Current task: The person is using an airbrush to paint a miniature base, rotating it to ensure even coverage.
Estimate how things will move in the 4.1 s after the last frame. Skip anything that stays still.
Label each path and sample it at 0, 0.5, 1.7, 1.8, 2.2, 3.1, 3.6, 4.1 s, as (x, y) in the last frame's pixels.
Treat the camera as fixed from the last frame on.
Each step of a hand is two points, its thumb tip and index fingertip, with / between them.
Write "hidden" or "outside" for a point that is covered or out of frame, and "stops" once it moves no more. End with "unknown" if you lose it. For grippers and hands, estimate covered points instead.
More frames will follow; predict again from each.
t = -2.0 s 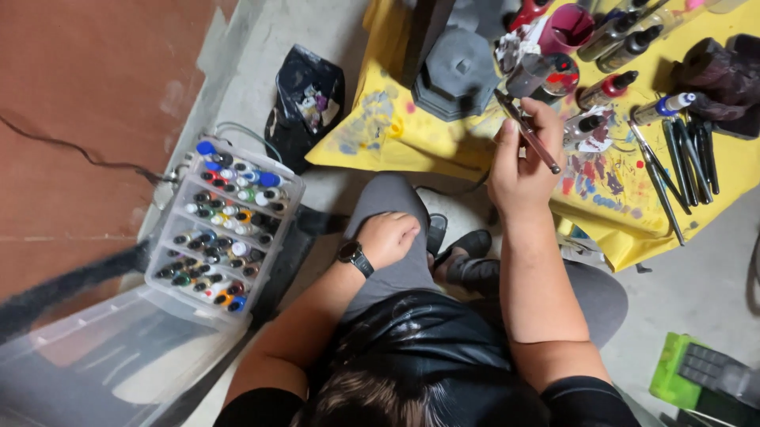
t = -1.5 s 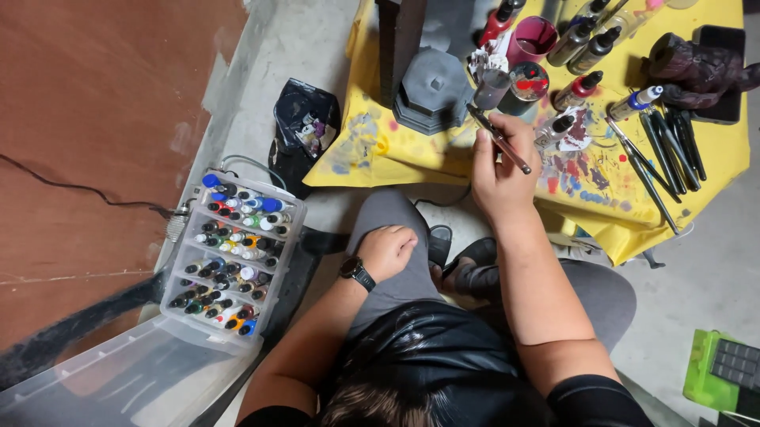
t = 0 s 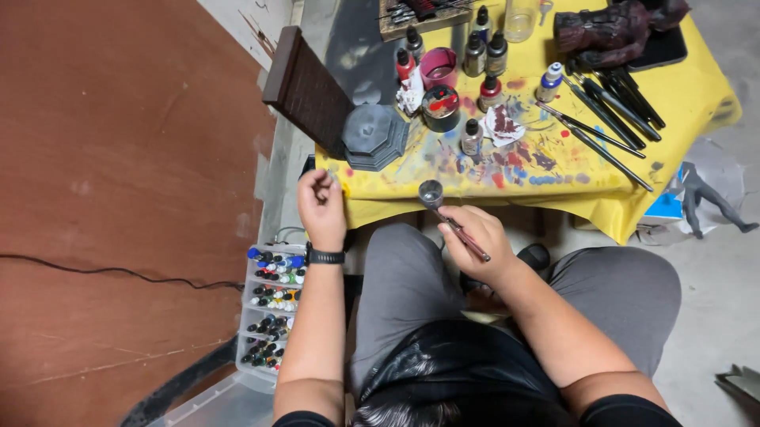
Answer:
airbrush with red handle: (452, 227) (461, 229) (465, 224) (470, 224) (450, 187) (430, 188) (428, 192) (439, 188)
miniature base with brick wall: (334, 109) (329, 104) (312, 122) (318, 123) (342, 126) stops
left hand: (332, 184)/(321, 172) (323, 143)/(315, 136) (299, 144)/(305, 139) (304, 145)/(310, 140) (330, 149)/(334, 141) stops
right hand: (443, 224)/(440, 211) (453, 227)/(449, 215) (452, 220)/(452, 207) (455, 219)/(456, 204) (440, 184)/(441, 170) (418, 186)/(420, 175) (414, 191)/(415, 180) (429, 183)/(428, 167)

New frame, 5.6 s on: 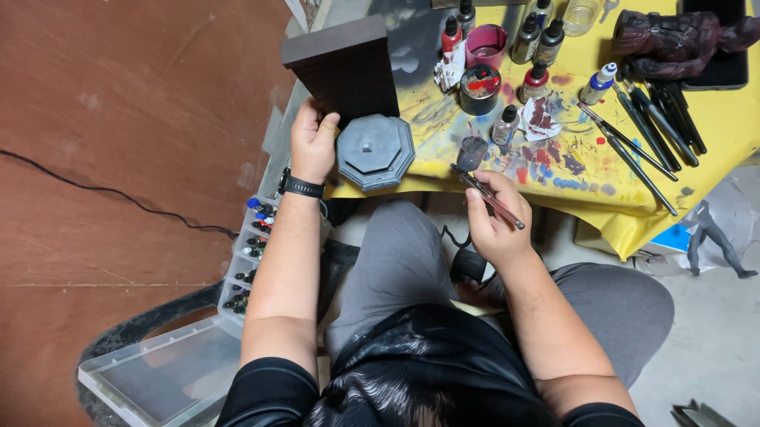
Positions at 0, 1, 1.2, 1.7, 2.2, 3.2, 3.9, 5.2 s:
airbrush with red handle: (486, 193) (485, 195) (486, 194) (488, 194) (482, 190) (431, 128) (466, 157) (483, 192)
miniature base with brick wall: (359, 107) (363, 98) (360, 95) (353, 86) (369, 92) (377, 85) (357, 86) (375, 75)
left hand: (333, 112)/(330, 96) (332, 111)/(327, 94) (330, 111)/(326, 94) (335, 106)/(335, 93) (345, 109)/(342, 97) (372, 144)/(333, 110) (332, 102)/(335, 94) (345, 75)/(331, 72)
right hand: (474, 188)/(476, 175) (473, 190)/(477, 176) (474, 189)/(478, 176) (477, 188)/(480, 174) (471, 186)/(475, 172) (421, 124)/(424, 103) (456, 159)/(465, 141) (472, 191)/(481, 176)

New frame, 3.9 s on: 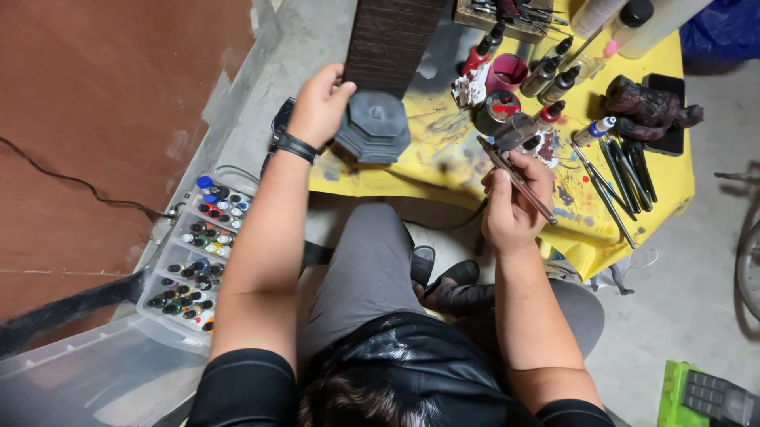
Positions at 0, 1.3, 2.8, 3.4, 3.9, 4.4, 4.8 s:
airbrush with red handle: (514, 174) (512, 208) (507, 218) (506, 207) (510, 211) (513, 217) (518, 205)
miniature base with brick wall: (384, 76) (411, 70) (414, 80) (419, 80) (385, 53) (409, 98) (401, 83)
left hand: (351, 85)/(355, 78) (378, 61)/(363, 54) (404, 149)/(354, 95) (368, 118)/(343, 96) (321, 90)/(316, 81) (349, 113)/(334, 88) (345, 113)/(324, 87)
right hand: (503, 174)/(515, 159) (502, 206)/(511, 193) (500, 211)/(506, 199) (497, 200)/(503, 188) (500, 204)/(506, 192) (502, 213)/(510, 200) (508, 203)/(518, 188)

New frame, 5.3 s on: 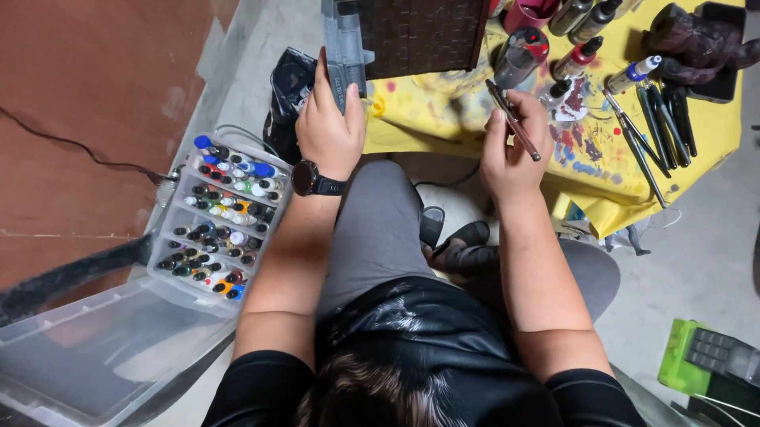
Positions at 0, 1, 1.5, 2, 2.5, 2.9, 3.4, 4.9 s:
airbrush with red handle: (512, 116) (504, 106) (501, 119) (502, 118) (503, 120) (498, 124) (501, 122) (526, 77)
miniature base with brick wall: (404, 38) (402, 46) (392, 49) stops
left hand: (351, 89)/(321, 54) (350, 91)/(322, 58) (334, 87)/(308, 56) stops
right hand: (502, 113)/(514, 94) (494, 102)/(506, 85) (491, 116)/(501, 101) (490, 117)/(503, 102) (490, 119)/(505, 104) (488, 121)/(499, 108) (490, 120)/(503, 104) (512, 68)/(526, 52)

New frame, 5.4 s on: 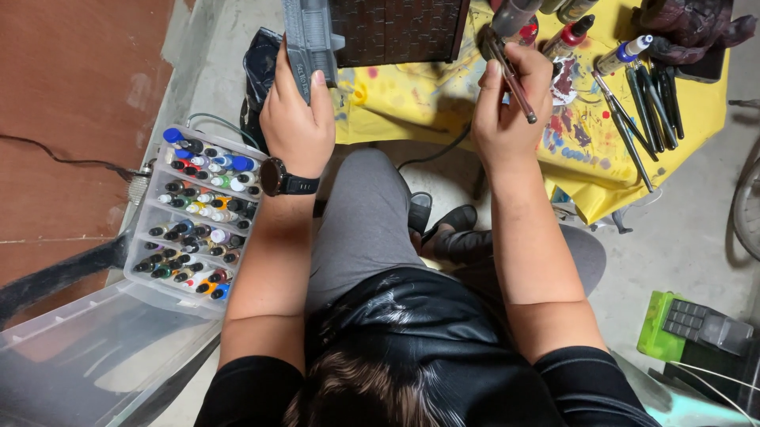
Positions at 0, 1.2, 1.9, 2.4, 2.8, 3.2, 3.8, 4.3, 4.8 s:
airbrush with red handle: (509, 75) (502, 88) (519, 61) (494, 106) (489, 106) (484, 105) (484, 101) (487, 93) (492, 85)
right hand: (496, 68)/(509, 51) (489, 85)/(504, 70) (504, 54)/(520, 36) (483, 101)/(496, 84) (478, 103)/(489, 84) (474, 102)/(485, 86) (473, 99)/(485, 80) (475, 90)/(489, 73) (479, 82)/(493, 63)

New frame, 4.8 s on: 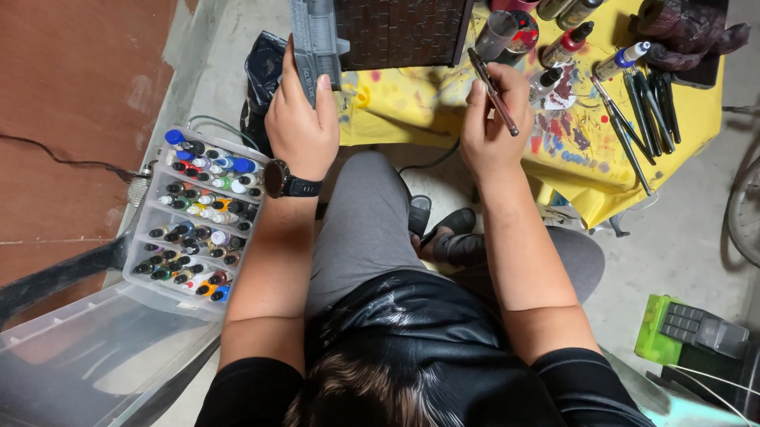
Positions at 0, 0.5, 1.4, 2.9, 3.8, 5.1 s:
airbrush with red handle: (493, 89) (499, 71) (500, 59) (489, 79) (481, 94) (474, 106)
right hand: (480, 86)/(493, 67) (486, 65)/(500, 47) (486, 54)/(501, 31) (477, 74)/(490, 58) (470, 91)/(482, 77) (463, 103)/(474, 87)

